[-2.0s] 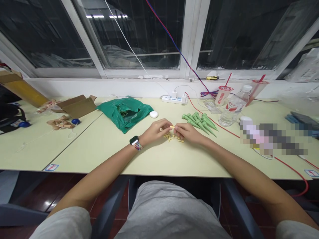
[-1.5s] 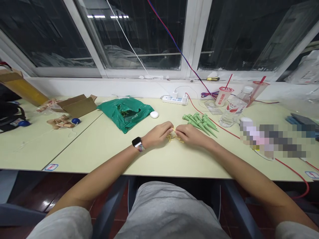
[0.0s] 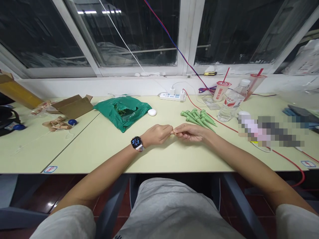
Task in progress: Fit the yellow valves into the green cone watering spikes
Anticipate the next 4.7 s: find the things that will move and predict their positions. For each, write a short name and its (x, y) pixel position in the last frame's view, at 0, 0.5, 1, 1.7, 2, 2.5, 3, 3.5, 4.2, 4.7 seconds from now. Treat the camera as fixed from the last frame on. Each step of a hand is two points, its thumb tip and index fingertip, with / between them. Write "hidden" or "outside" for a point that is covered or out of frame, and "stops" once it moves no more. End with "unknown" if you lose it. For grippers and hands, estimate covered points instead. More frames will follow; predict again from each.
small yellow valve: (173, 131) (172, 128) (172, 125) (170, 124) (172, 122) (172, 123) (172, 123) (178, 122) (178, 120) (174, 123)
left hand: (172, 133)/(169, 136) (170, 125)/(165, 132) (171, 128)/(171, 124) (170, 124)/(168, 128) (169, 122)/(167, 126) (169, 123)/(168, 127) (169, 123)/(168, 127) (171, 125)/(171, 126) (173, 134)/(176, 133) (169, 134)/(171, 132)
right hand: (173, 132)/(176, 133) (171, 132)/(172, 133) (170, 129)/(174, 130) (175, 126)/(173, 127) (175, 119)/(178, 124) (173, 121)/(176, 127) (174, 124)/(176, 124) (177, 117)/(179, 119) (177, 117)/(180, 117) (176, 125)/(176, 121)

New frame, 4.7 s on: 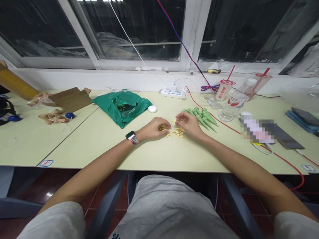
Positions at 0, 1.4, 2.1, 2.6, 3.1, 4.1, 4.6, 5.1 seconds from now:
green cone watering spike: hidden hidden hidden hidden hidden (181, 110) (150, 98) (152, 106)
bunch of thin yellow valve parts: (163, 128) (157, 131) (140, 136) hidden hidden hidden (135, 139) (135, 139)
left hand: (169, 131)/(171, 129) (159, 134)/(164, 126) (145, 139)/(152, 128) (146, 136)/(151, 126) (144, 136)/(149, 129) (176, 115)/(176, 108) (151, 97)/(149, 93) (152, 100)/(151, 98)
right hand: (176, 122)/(177, 119) (173, 134)/(169, 128) (192, 148)/(183, 143) (191, 145)/(182, 137) (204, 140)/(195, 132) (180, 112)/(182, 102) (160, 137)/(155, 133) (147, 136)/(147, 138)

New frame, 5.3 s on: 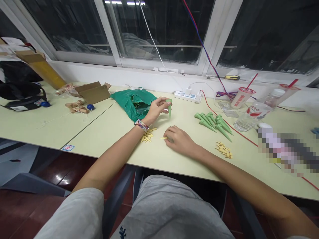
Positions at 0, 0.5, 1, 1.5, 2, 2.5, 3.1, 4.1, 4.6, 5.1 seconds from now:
green cone watering spike: (170, 108) (176, 112) (179, 115) (183, 121) (183, 121) (183, 120) (183, 121) (183, 120) (183, 117) (180, 117)
thin yellow valve part: (164, 138) (172, 141) (183, 121) (186, 118) (187, 118) (188, 116) (188, 119) (188, 119) (187, 117) (184, 115)
left hand: (171, 102)/(170, 101) (177, 111)/(178, 102) (179, 114)/(180, 106) (183, 121)/(178, 114) (184, 120)/(178, 115) (186, 120)/(180, 113) (186, 122)/(180, 114) (186, 120)/(181, 113) (186, 119)/(185, 110) (185, 116)/(183, 110)
right hand: (167, 139)/(165, 139) (174, 141)/(172, 144) (183, 124)/(182, 123) (188, 119)/(186, 118) (189, 119)/(186, 121) (187, 118)/(188, 117) (187, 120)/(188, 121) (187, 119)/(187, 119) (221, 138)/(222, 139) (210, 128)/(209, 129)

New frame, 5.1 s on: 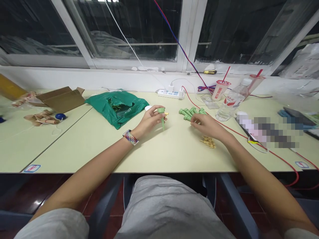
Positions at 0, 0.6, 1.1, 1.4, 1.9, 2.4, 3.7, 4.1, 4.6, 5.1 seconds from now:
green cone watering spike: (162, 116) (166, 122) (166, 121) (166, 121) (167, 122) (168, 125) (168, 121) (169, 122) (170, 124) (172, 123)
thin yellow valve part: (166, 114) (169, 121) (169, 121) (170, 121) (171, 123) (172, 125) stops
left hand: (166, 115)/(164, 109) (171, 121)/(169, 114) (171, 121)/(169, 115) (171, 121)/(168, 114) (174, 123)/(170, 116) (174, 125)/(172, 117) (173, 126)/(171, 118) (174, 126)/(172, 117) (177, 126)/(176, 128) (174, 127)/(173, 128)
right hand: (193, 124)/(192, 125) (173, 121)/(175, 122) (175, 122)/(175, 123) (177, 118)/(177, 125) (177, 119)/(177, 127) (175, 123)/(178, 130) (175, 120)/(178, 128) (175, 124)/(177, 129) (176, 123)/(177, 129) (176, 119)/(181, 130)

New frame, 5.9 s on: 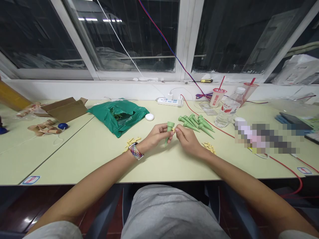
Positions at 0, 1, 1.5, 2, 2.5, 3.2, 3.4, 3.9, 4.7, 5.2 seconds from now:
green cone watering spike: (169, 130) (171, 128) (172, 130) (171, 127) (167, 124) (169, 121) stops
green cone watering spike: hidden hidden hidden hidden (185, 121) (185, 121) (185, 121) (180, 130) (158, 123) (142, 112)
thin yellow valve part: (173, 132) (176, 127) (176, 128) (176, 126) hidden hidden hidden (172, 121) stops
small yellow valve: (174, 131) (177, 126) (178, 127) (177, 125) hidden hidden hidden (173, 121) stops
left hand: (176, 133)/(174, 134) (173, 130)/(173, 131) (174, 132)/(171, 133) (173, 130)/(172, 131) (167, 127)/(168, 130) (162, 126)/(164, 127) (162, 127)/(164, 127) (165, 129)/(168, 127) (158, 117)/(162, 115) (142, 110)/(145, 102)
right hand: (176, 129)/(179, 137) (174, 128)/(177, 132) (174, 129)/(177, 134) (173, 127)/(177, 131) (171, 137)/(169, 136) (166, 139)/(165, 129) (174, 133)/(171, 125) (183, 133)/(181, 128) (171, 137)/(174, 140) (148, 146)/(143, 143)

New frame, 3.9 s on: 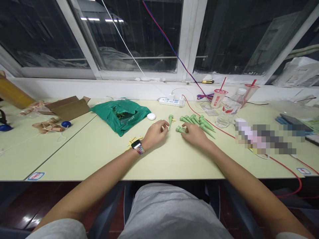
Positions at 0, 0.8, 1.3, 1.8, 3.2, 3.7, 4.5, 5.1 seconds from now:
green cone watering spike: (181, 130) (160, 122) (144, 111) (141, 111) (169, 123) (168, 127) (168, 120) (169, 121)
left hand: (167, 128)/(170, 127) (160, 117)/(164, 114) (144, 110)/(148, 102) (142, 107)/(147, 103) (167, 123)/(168, 117) (167, 126)/(168, 120) (171, 120)/(170, 110) (172, 122)/(172, 112)
right hand: (184, 132)/(182, 128) (172, 137)/(175, 139) (149, 145)/(144, 142) (150, 142)/(150, 143) (173, 123)/(172, 122) (171, 126)/(172, 126) (171, 119)/(174, 117) (172, 121)/(174, 120)

